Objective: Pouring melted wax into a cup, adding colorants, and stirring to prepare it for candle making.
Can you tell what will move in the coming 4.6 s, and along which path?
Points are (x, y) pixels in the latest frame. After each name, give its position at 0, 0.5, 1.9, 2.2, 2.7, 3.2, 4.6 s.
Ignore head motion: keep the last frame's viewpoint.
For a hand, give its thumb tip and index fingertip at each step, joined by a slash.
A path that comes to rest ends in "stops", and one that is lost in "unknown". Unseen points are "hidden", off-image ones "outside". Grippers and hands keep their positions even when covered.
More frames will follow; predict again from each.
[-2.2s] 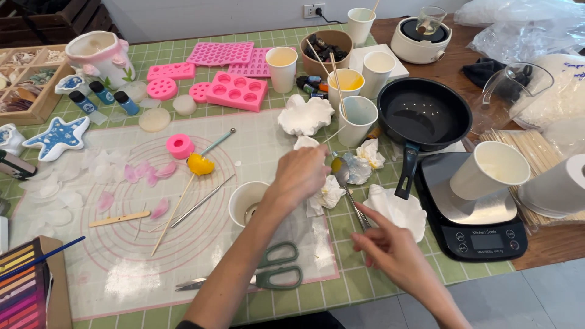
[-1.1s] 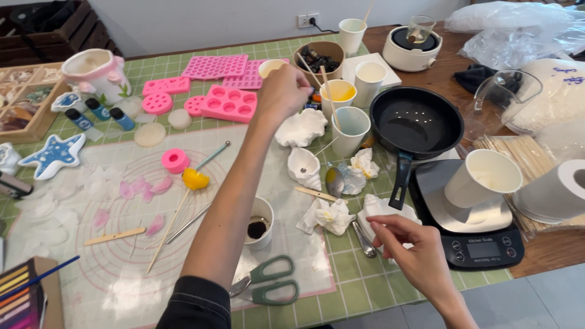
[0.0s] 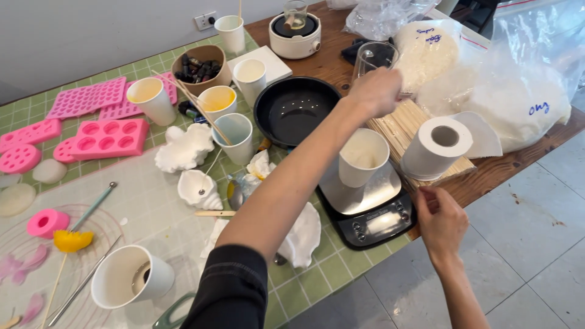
white paper cup with dark wax: (131, 277) (131, 277) (131, 277) (131, 277) (131, 277) (131, 277) (142, 263)
wooden stirring skewer: hidden hidden (356, 87) (299, 47) (183, 260) outside (77, 272)
left hand: (391, 100)/(395, 99) (382, 107)/(383, 109) (325, 53)/(323, 59) (230, 54)/(234, 53) (175, 274)/(171, 258) outside (86, 268)/(82, 273)
right hand: (418, 192)/(423, 189) (424, 192)/(428, 187) (418, 193)/(422, 183) (426, 189)/(428, 185) (182, 236)/(179, 239) (143, 269)/(135, 211) (149, 288)/(135, 241)

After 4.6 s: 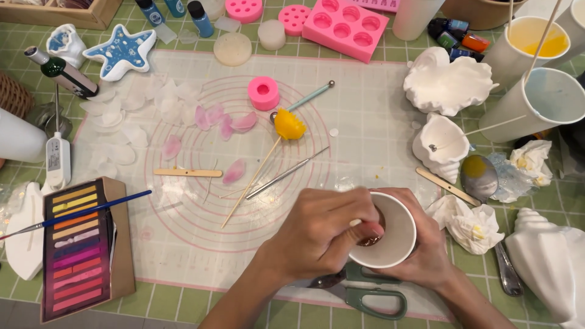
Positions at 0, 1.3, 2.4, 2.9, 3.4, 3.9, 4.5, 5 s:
wooden stirring skewer: (358, 224) (351, 216) (353, 217) (355, 220) (353, 215) (355, 208) stops

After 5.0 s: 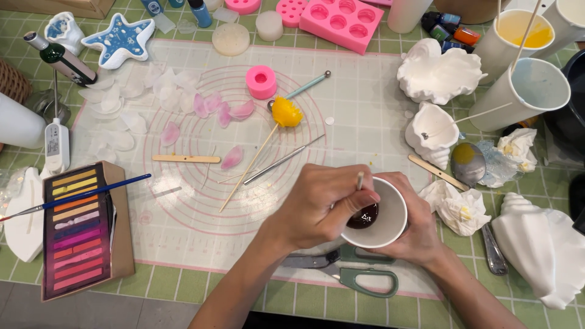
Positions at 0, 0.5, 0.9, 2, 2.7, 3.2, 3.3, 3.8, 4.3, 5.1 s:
white paper cup with dark wax: (374, 213) (378, 220) (377, 221) (396, 219) (396, 218) (394, 210) (394, 211) (393, 210) (388, 204) (388, 210)
wooden stirring skewer: (359, 185) (364, 201) (369, 199) (383, 195) (384, 199) (386, 203) (385, 208) (376, 198) (363, 180) (369, 189)
left hand: (375, 195)/(365, 196) (384, 211)/(370, 208) (380, 212)/(365, 207) (395, 214)/(391, 212) (395, 213)/(388, 208) (396, 215)/(386, 208) (397, 216)/(387, 210) (387, 203)/(384, 201) (378, 172)/(375, 176) (385, 184)/(374, 188)
right hand: (358, 238)/(372, 180) (358, 238)/(373, 186) (358, 236)/(373, 185) (386, 246)/(384, 176) (384, 241)/(386, 181) (372, 234)/(394, 176) (372, 234)/(394, 177) (372, 237)/(393, 177) (369, 235)/(391, 172) (367, 238)/(390, 177)

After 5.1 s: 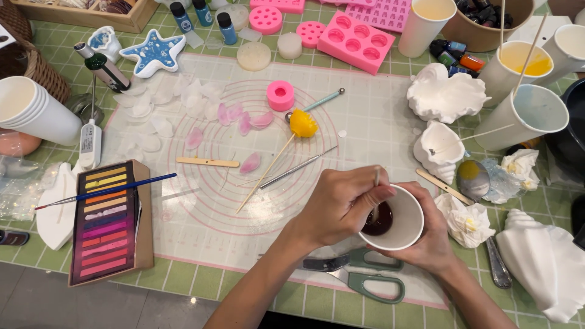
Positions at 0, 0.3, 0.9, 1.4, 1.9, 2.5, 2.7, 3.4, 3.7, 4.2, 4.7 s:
white paper cup with dark wax: (392, 218) (392, 220) (383, 200) (375, 206) stops
wooden stirring skewer: (377, 194) (373, 190) (350, 180) (343, 176) stops
small dark dye bottle: (16, 239) (16, 239) (16, 239) (14, 241) (11, 244) (339, 292) (353, 280) (363, 205) (346, 209) (341, 186) (349, 174)
black bottle cap: outside outside outside hidden hidden (352, 273) (365, 263) (386, 195) (379, 203) (373, 182) (448, 145)
left hand: (391, 189)/(381, 194) (390, 190)/(381, 193) (364, 201)/(349, 156) outside (40, 243)/(21, 241) (336, 310)/(338, 294) (347, 277)/(354, 277) (368, 196)/(366, 198) (353, 186)/(352, 203) (337, 159)/(345, 181) (361, 180)/(357, 163)
right hand: (372, 245)/(394, 187) (372, 246)/(395, 188) (369, 231)/(396, 175) (411, 256)/(431, 214) (288, 311)/(287, 279) (359, 295)/(358, 281) (384, 290)/(375, 277) (400, 222)/(393, 203) (390, 223)/(387, 208) (387, 204)/(380, 186) (468, 142)/(439, 152)

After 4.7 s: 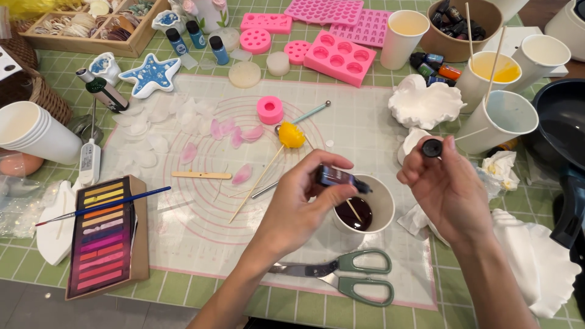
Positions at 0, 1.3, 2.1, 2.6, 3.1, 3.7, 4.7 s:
small dark dye bottle: (338, 178) (359, 170) (359, 172) (344, 171) (342, 173) (306, 212) (133, 320)
black bottle cap: (431, 148) (411, 160) (405, 161) (400, 165) (393, 170) (347, 211) outside
left hand: (349, 183)/(345, 168) (380, 185)/(359, 175) (375, 185)/(358, 179) (369, 185)/(352, 177) (370, 186)/(353, 178) (334, 199)/(336, 187) (220, 257)/(221, 241)
right hand: (450, 145)/(423, 155) (435, 156)/(410, 163) (428, 160)/(408, 165) (410, 176)/(405, 156) (402, 180)/(397, 159) (367, 205)/(367, 187) (233, 263)/(229, 234)

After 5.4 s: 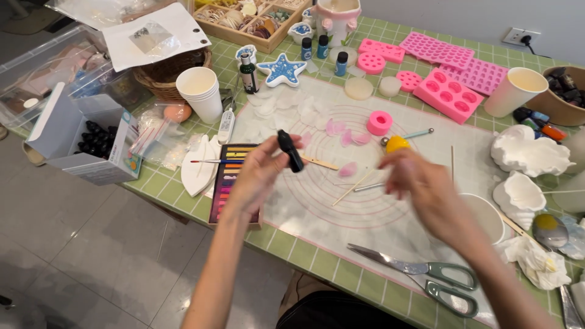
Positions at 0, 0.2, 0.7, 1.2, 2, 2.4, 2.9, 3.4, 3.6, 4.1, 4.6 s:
white paper cup with dark wax: (478, 219) (478, 219) (478, 219) (464, 222) (441, 218) (444, 223) (443, 223) (439, 224) (438, 223) (439, 225) (440, 229)
wooden stirring skewer: (452, 174) (452, 174) (452, 174) (452, 174) (442, 191) (443, 194) (444, 197) (439, 194) (444, 197) (448, 197) (449, 194)
small dark dye bottle: (294, 160) (268, 145) (209, 106) (210, 125) (220, 125) stops
black bottle cap: (284, 141) (261, 126) (227, 121) (205, 117) (214, 115) stops
left hand: (291, 157)/(297, 139) (265, 140)/(274, 125) (215, 114)/(208, 104) (210, 126)/(198, 113) (452, 191)/(444, 196) (451, 212)/(450, 209) (457, 200)/(451, 202) (455, 190)/(446, 198) (457, 189)/(443, 201) (460, 189)/(448, 200) (462, 201)/(447, 204)
right hand: (404, 159)/(383, 171) (538, 168)/(483, 176) (539, 225)/(527, 197) (452, 248)/(470, 198) (423, 240)/(439, 193) (426, 244)/(441, 198) (423, 245)/(441, 197) (422, 248)/(439, 198) stops

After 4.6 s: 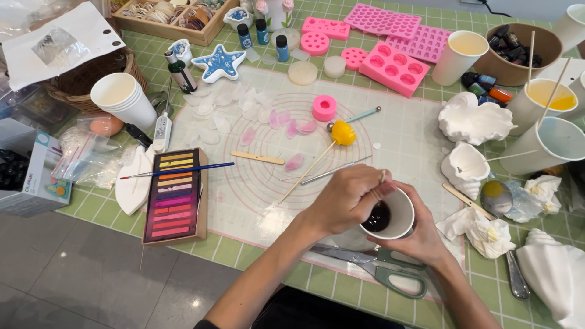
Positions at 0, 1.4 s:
wooden stirring skewer: (382, 183) (355, 183)
left hand: (393, 189)/(383, 192) (369, 190)/(367, 191)

